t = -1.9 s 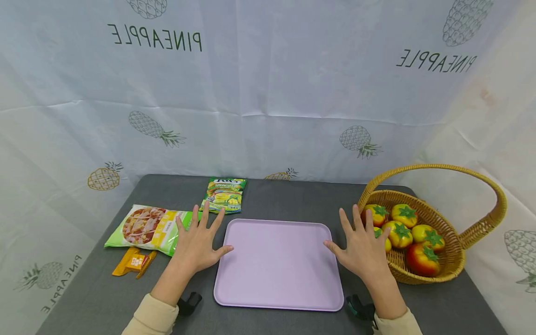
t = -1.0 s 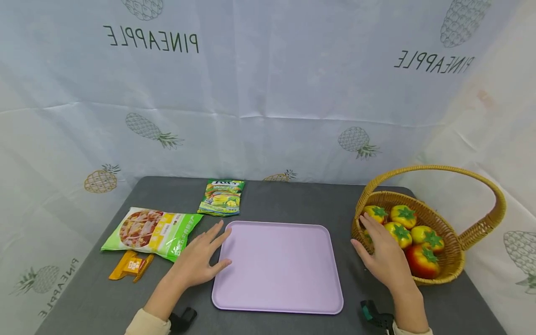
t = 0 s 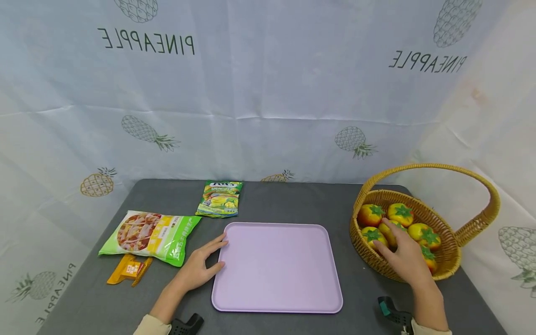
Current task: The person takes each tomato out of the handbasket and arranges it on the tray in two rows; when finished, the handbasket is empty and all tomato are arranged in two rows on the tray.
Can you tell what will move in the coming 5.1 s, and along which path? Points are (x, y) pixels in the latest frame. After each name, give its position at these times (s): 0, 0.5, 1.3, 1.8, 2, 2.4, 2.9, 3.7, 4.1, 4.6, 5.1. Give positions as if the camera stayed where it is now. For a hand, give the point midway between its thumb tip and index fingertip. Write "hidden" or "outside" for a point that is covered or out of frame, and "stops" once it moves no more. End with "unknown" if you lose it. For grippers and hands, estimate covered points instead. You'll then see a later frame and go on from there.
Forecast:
yellow-red tomato: (400, 215) (400, 215) (400, 215) (400, 215) (399, 214) (399, 214) (403, 212) (403, 212) (392, 219) (363, 227) (319, 230)
right hand: (381, 232) (397, 221) (410, 207) (406, 210) (405, 212) (404, 213) (407, 209) (407, 208) (397, 216) (367, 225) (323, 229)

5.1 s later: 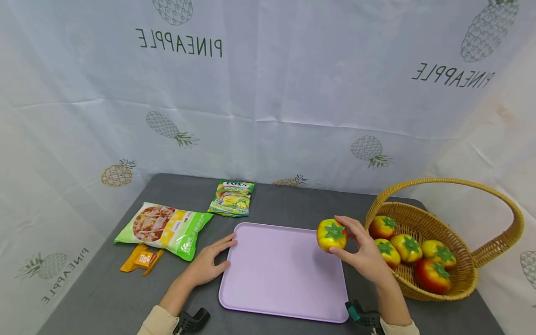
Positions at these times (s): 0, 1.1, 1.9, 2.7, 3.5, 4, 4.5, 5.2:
yellow-red tomato: (332, 235) (265, 239) (257, 232) stops
right hand: (335, 236) (263, 237) (254, 230) (254, 231) (259, 231) (279, 229) (312, 231) (376, 231)

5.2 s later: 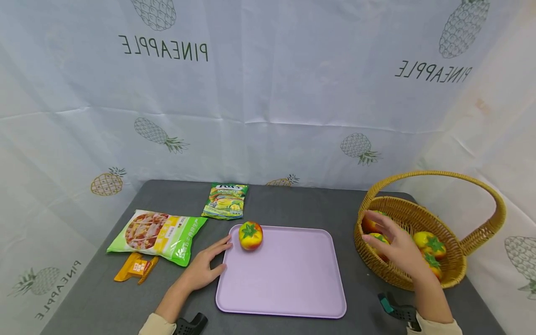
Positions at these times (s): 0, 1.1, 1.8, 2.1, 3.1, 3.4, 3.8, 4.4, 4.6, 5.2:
yellow-red tomato: (372, 221) (372, 221) (375, 222) (375, 221) (378, 216) (380, 215) (382, 217) (385, 221) (382, 225) (355, 238)
right hand: (368, 226) (395, 209) (379, 217) (379, 219) (379, 213) (381, 211) (385, 212) (388, 217) (386, 222) (358, 235)

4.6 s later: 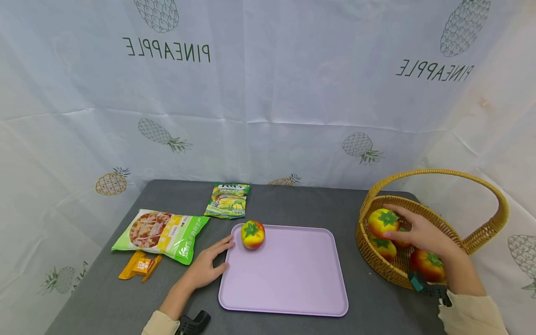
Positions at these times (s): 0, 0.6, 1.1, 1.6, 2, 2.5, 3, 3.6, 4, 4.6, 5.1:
yellow-red tomato: (384, 223) (356, 236) (326, 241) (298, 238) (288, 235) stops
right hand: (387, 220) (359, 234) (327, 240) (299, 238) (289, 234) (284, 230) (283, 231) (283, 231) (284, 231) (286, 229) (290, 225)

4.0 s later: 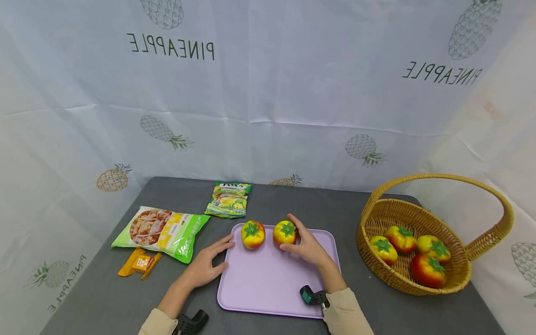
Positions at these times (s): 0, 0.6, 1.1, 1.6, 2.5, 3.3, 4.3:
right hand: (285, 232) (287, 230) (290, 226) (312, 225) (399, 228) (413, 219) (403, 236)

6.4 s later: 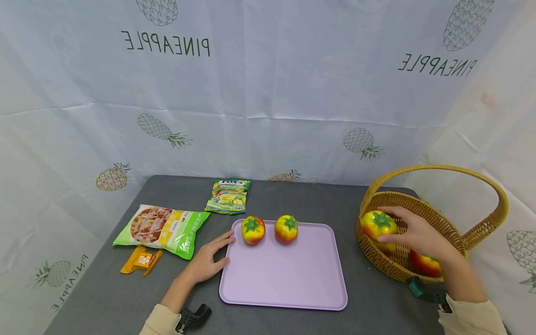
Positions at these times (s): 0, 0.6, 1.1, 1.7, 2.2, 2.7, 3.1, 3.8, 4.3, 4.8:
yellow-red tomato: (379, 226) (345, 236) (332, 238) (317, 235) (314, 231) stops
right hand: (382, 224) (346, 236) (332, 238) (317, 235) (314, 230) (312, 228) (313, 229) (321, 228) (341, 230) (372, 225)

